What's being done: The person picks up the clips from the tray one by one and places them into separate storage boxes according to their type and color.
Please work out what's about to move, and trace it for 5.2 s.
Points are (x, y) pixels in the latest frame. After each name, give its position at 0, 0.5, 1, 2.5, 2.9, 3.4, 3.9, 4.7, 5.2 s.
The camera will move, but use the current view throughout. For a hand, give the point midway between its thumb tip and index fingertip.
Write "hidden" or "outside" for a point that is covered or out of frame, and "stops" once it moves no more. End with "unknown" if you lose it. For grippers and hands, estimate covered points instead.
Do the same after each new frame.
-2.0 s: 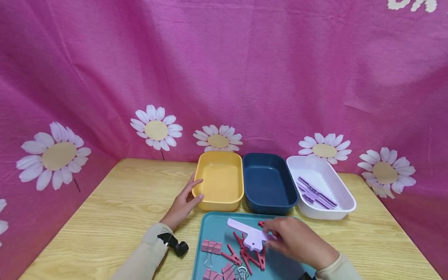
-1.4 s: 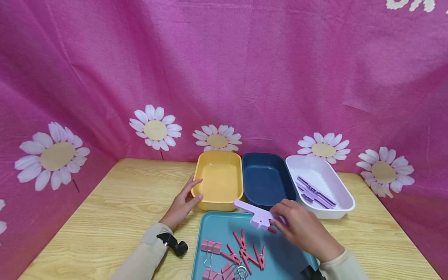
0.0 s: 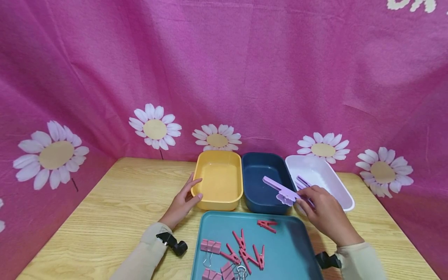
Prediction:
light purple bag sealing clip: (285, 192) (297, 186) (305, 184) (315, 184) stops
right hand: (296, 197) (305, 191) (315, 189) (325, 188) stops

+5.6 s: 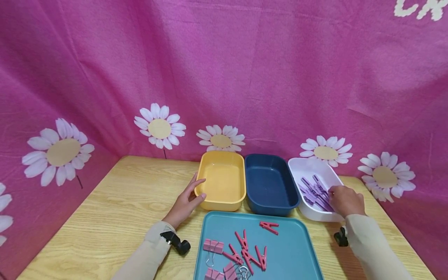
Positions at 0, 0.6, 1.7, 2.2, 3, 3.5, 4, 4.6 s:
right hand: (326, 193) (324, 190) (303, 192) (294, 196) (280, 205) (275, 212) (272, 221) (271, 223)

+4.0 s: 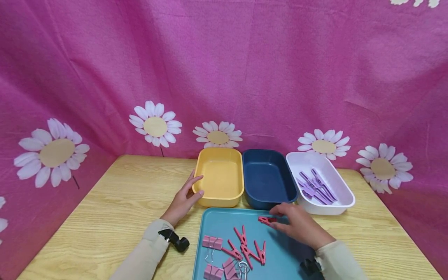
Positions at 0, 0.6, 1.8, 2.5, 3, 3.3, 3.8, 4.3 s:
red clothespin: (267, 221) (267, 222) (267, 222) (266, 220) (265, 220) (265, 217) (264, 212) (264, 203)
right hand: (270, 216) (269, 219) (269, 219) (269, 218) (267, 218) (268, 217) (268, 212) (268, 202)

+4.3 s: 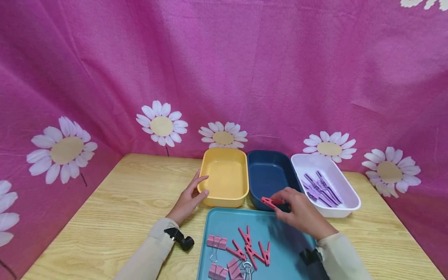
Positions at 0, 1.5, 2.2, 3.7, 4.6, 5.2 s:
red clothespin: (270, 204) (280, 186) (284, 184) (284, 186) (279, 194) (279, 194)
right hand: (273, 203) (283, 187) (287, 186) (286, 187) (287, 186) (280, 191)

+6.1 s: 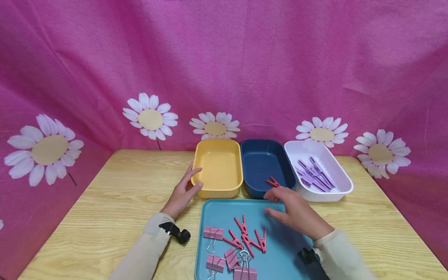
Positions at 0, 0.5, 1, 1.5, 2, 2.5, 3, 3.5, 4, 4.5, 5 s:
red clothespin: (262, 241) (262, 241) (262, 241) (262, 241) (261, 245) (267, 241) (267, 237) (268, 232) (269, 226) (268, 219) (269, 203)
right hand: (265, 202) (261, 212) (260, 220) (256, 231) (256, 232) (258, 233) (260, 234) (261, 232) (263, 228) (263, 221) (266, 204)

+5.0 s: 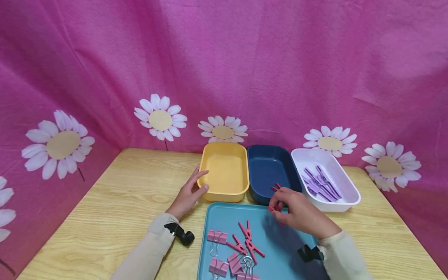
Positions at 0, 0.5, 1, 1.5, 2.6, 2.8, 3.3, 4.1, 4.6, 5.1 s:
red clothespin: (276, 209) (280, 197) (279, 191) (284, 187) (284, 186) (283, 185) (282, 185) (271, 193) stops
right hand: (272, 209) (274, 192) (275, 185) (281, 180) (281, 179) (281, 179) (281, 180) (281, 181) (279, 181) (273, 184)

